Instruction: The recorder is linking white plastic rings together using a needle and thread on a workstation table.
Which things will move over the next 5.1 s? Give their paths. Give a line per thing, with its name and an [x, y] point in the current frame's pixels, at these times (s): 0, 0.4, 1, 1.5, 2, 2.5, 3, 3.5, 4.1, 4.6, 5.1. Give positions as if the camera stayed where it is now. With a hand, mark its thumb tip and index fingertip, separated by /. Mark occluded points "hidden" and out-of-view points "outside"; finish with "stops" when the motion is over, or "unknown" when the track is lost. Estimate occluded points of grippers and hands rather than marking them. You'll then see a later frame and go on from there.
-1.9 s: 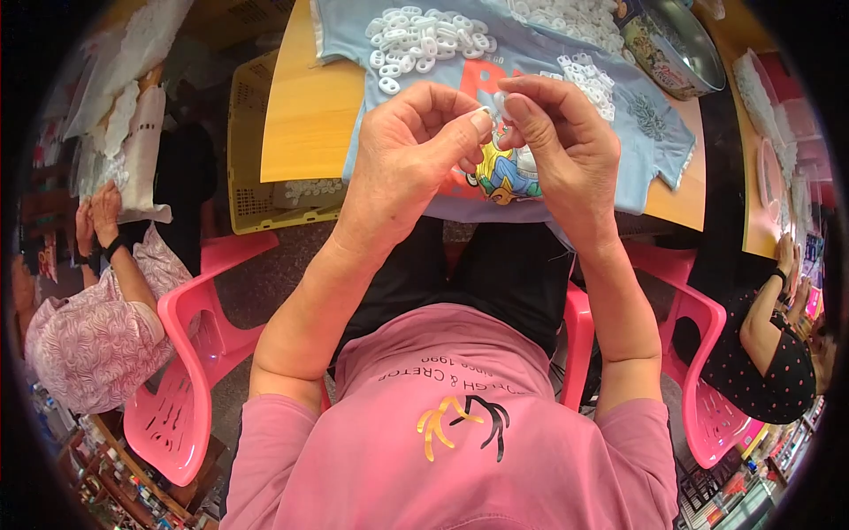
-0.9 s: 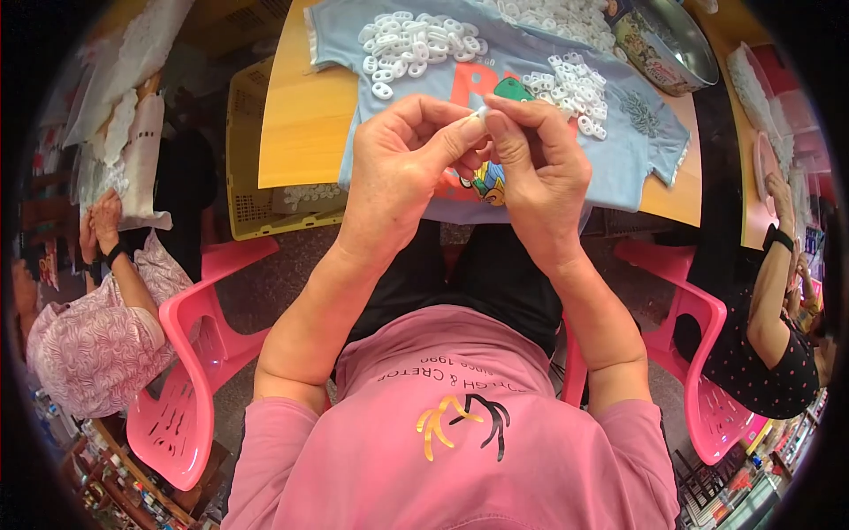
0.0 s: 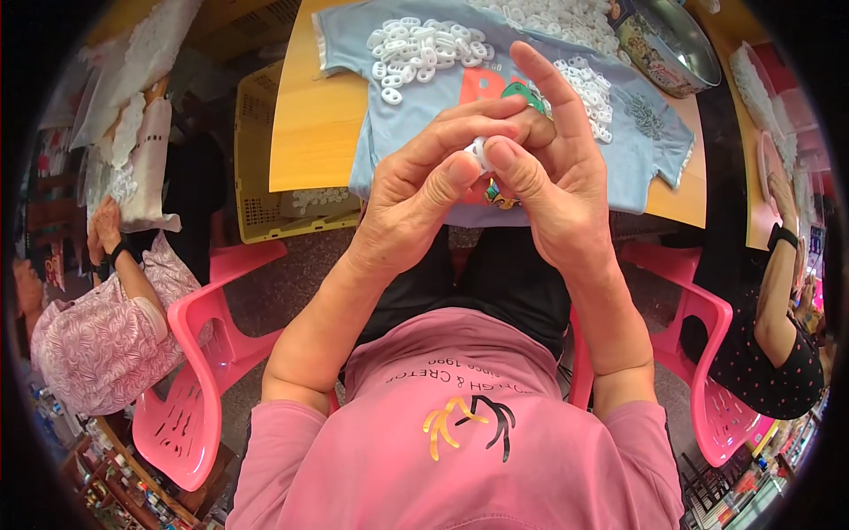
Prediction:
white plastic insert piece: [474, 151] [468, 131] hidden hidden hidden hidden hidden hidden hidden hidden hidden
white oval two-hole plastic ring: [480, 148] [471, 130] hidden hidden hidden hidden hidden hidden hidden hidden hidden
white oval two-hole plastic ring: hidden hidden [604, 124] [609, 129] [613, 132] [571, 124] [489, 102] [481, 98] stops
left hand: [467, 157]/[508, 125] [457, 137]/[484, 114] [256, 167]/[245, 164] [396, 154]/[396, 121] [632, 137]/[631, 128] [605, 122]/[603, 112] [530, 101]/[530, 89] [534, 97]/[534, 84] [635, 134]/[629, 129] stops
right hand: [497, 147]/[518, 60] [483, 136]/[487, 75] [619, 122]/[622, 114] [610, 135]/[613, 122] [646, 139]/[638, 127] [637, 144]/[636, 129] [617, 115]/[616, 104] [607, 114]/[608, 105] [643, 142]/[634, 139] [700, 142]/[702, 137] [694, 142]/[695, 137]

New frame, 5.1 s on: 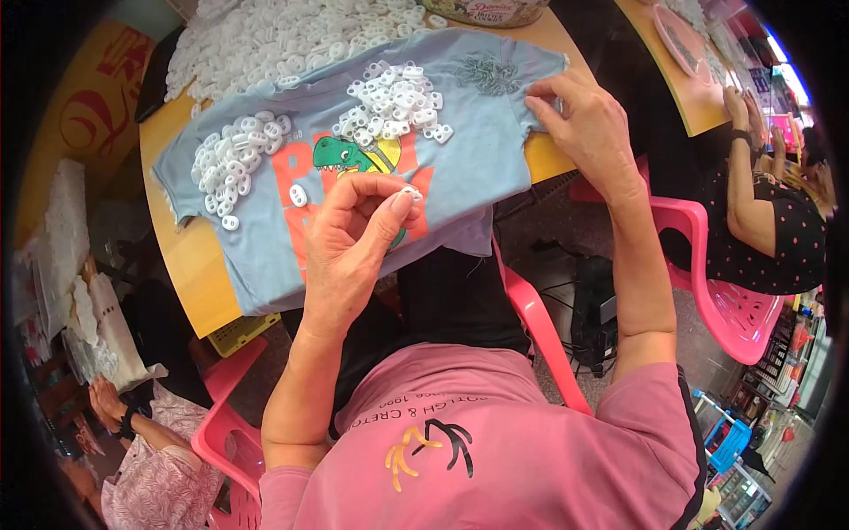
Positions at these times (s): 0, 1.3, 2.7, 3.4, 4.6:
white plastic insert piece: [413, 193] [367, 221] [349, 258] [313, 276] [222, 311]
small metal spring: hidden hidden [364, 257] [325, 272] [229, 313]
left hand: [403, 197]/[402, 187] [356, 225]/[362, 218] [345, 269]/[348, 253] [310, 289]/[315, 271] [219, 320]/[225, 311]
right hand: [538, 100]/[540, 90] [468, 156]/[454, 126] [369, 251]/[362, 236] [344, 264]/[342, 246] [275, 253]/[268, 237]

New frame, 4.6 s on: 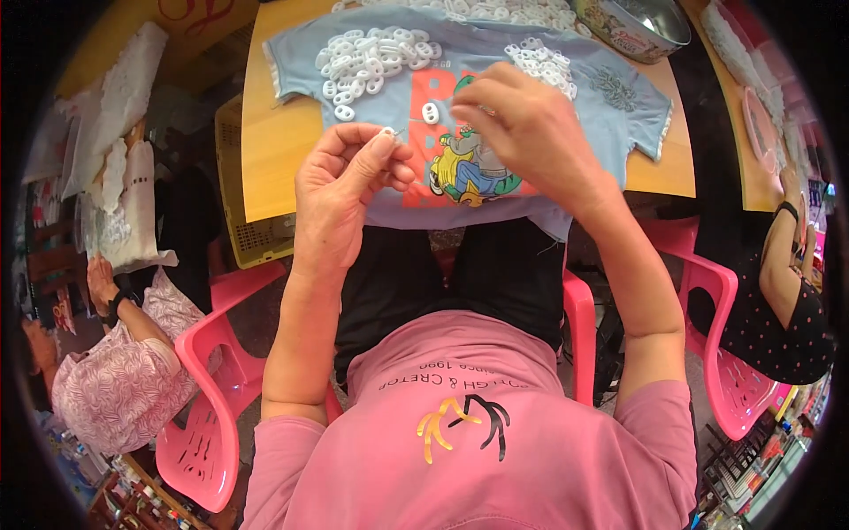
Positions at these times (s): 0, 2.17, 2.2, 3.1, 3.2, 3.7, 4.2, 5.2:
white oval two-hole plastic ring: [430, 113] [476, 114] [474, 115] [458, 123] [455, 119] [441, 140] [457, 167] hidden
white plastic insert piece: [389, 132] [437, 140] [436, 139] [435, 138] [434, 134] [418, 158] [396, 199] hidden
left hand: [384, 137]/[387, 136] [433, 148]/[431, 141] [433, 148]/[431, 142] [435, 148]/[434, 143] [433, 147]/[433, 139] [395, 158]/[451, 123] [374, 226]/[445, 185] [221, 212]/[206, 204]
right hand: [471, 109]/[470, 94] [471, 127]/[458, 107] [469, 128]/[456, 108] [451, 138]/[444, 120] [457, 129]/[445, 115] [440, 145]/[438, 84] [403, 197]/[432, 91] [538, 97]/[539, 85]

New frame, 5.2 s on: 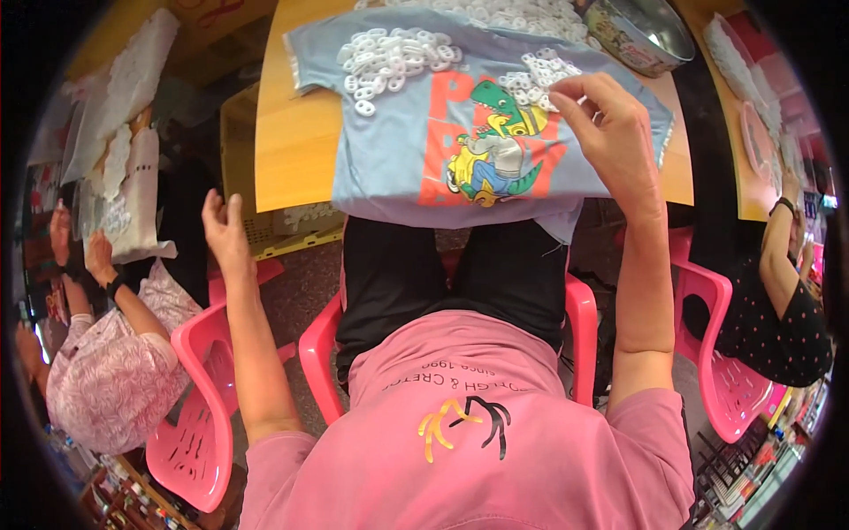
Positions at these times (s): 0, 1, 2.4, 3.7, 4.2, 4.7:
left hand: [231, 195]/[215, 188] [513, 130]/[524, 117] [596, 114]/[597, 109] [591, 116]/[591, 113] stops
right hand: [562, 99]/[563, 88] [543, 87]/[549, 78] [658, 102]/[661, 99] [638, 85]/[637, 78] [642, 75]/[644, 70] [633, 75]/[632, 70]

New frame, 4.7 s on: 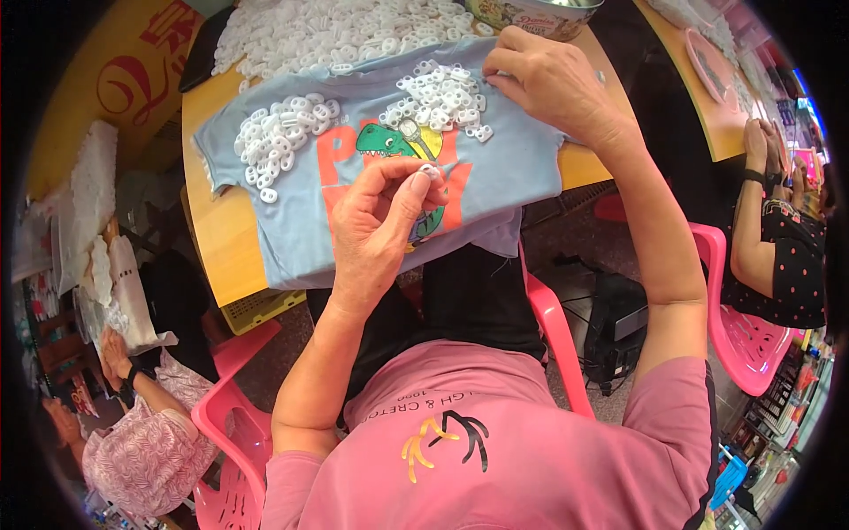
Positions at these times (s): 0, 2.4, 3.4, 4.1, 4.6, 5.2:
white plastic insert piece: [430, 171] [422, 177] [389, 197] [377, 200] [372, 225] [280, 287]
small metal spring: hidden hidden [401, 190] [392, 210] [385, 227] [259, 292]
left hand: [422, 179]/[430, 167] [414, 187]/[423, 175] [386, 205]/[391, 195] [381, 207]/[385, 205] [364, 234]/[374, 231] [279, 295]/[285, 292]
right hand: [500, 74]/[498, 68] [502, 65]/[503, 54] [404, 178]/[404, 175] [388, 193]/[391, 191] [390, 209]/[394, 198] [287, 284]/[295, 282]

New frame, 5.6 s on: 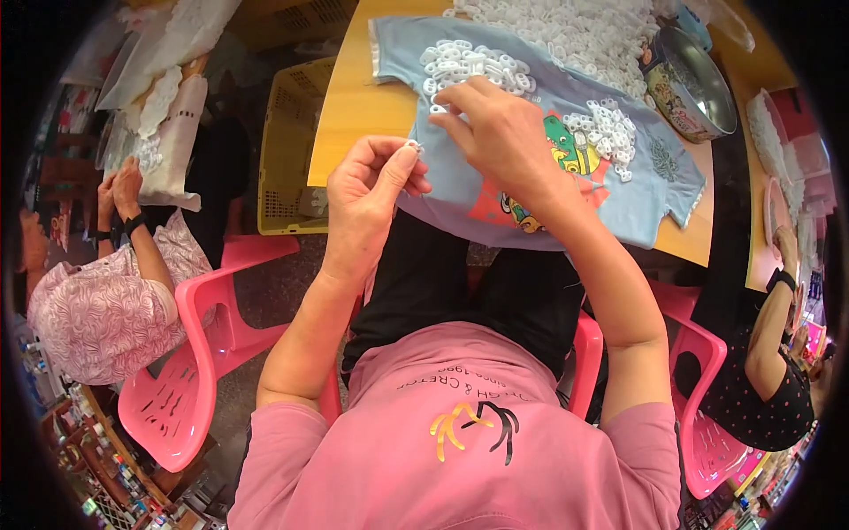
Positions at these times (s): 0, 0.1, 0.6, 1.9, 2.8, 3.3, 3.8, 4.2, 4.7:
white plastic insert piece: [413, 144] [403, 148] [470, 137] [568, 165] [585, 156] [598, 154] [606, 174] [618, 189] [613, 184]
white oval two-hole plastic ring: [438, 110] [436, 113] [511, 120] [558, 150] [544, 154] [536, 162] [525, 179] [549, 182] [547, 168]
left hand: [410, 152]/[415, 152] [399, 152]/[405, 152] [464, 141]/[470, 138] [568, 169]/[564, 169] [585, 164]/[579, 165] [596, 170]/[588, 167] [629, 185]/[635, 172] [631, 199]/[640, 198] [609, 157]/[632, 151]
right hand: [445, 113]/[448, 101] [433, 116]/[438, 101] [511, 118]/[505, 105] [603, 164]/[592, 150] [601, 164]/[602, 151] [615, 163]/[614, 152] [635, 179]/[621, 124] [637, 198]/[635, 141] [646, 190]/[642, 142]

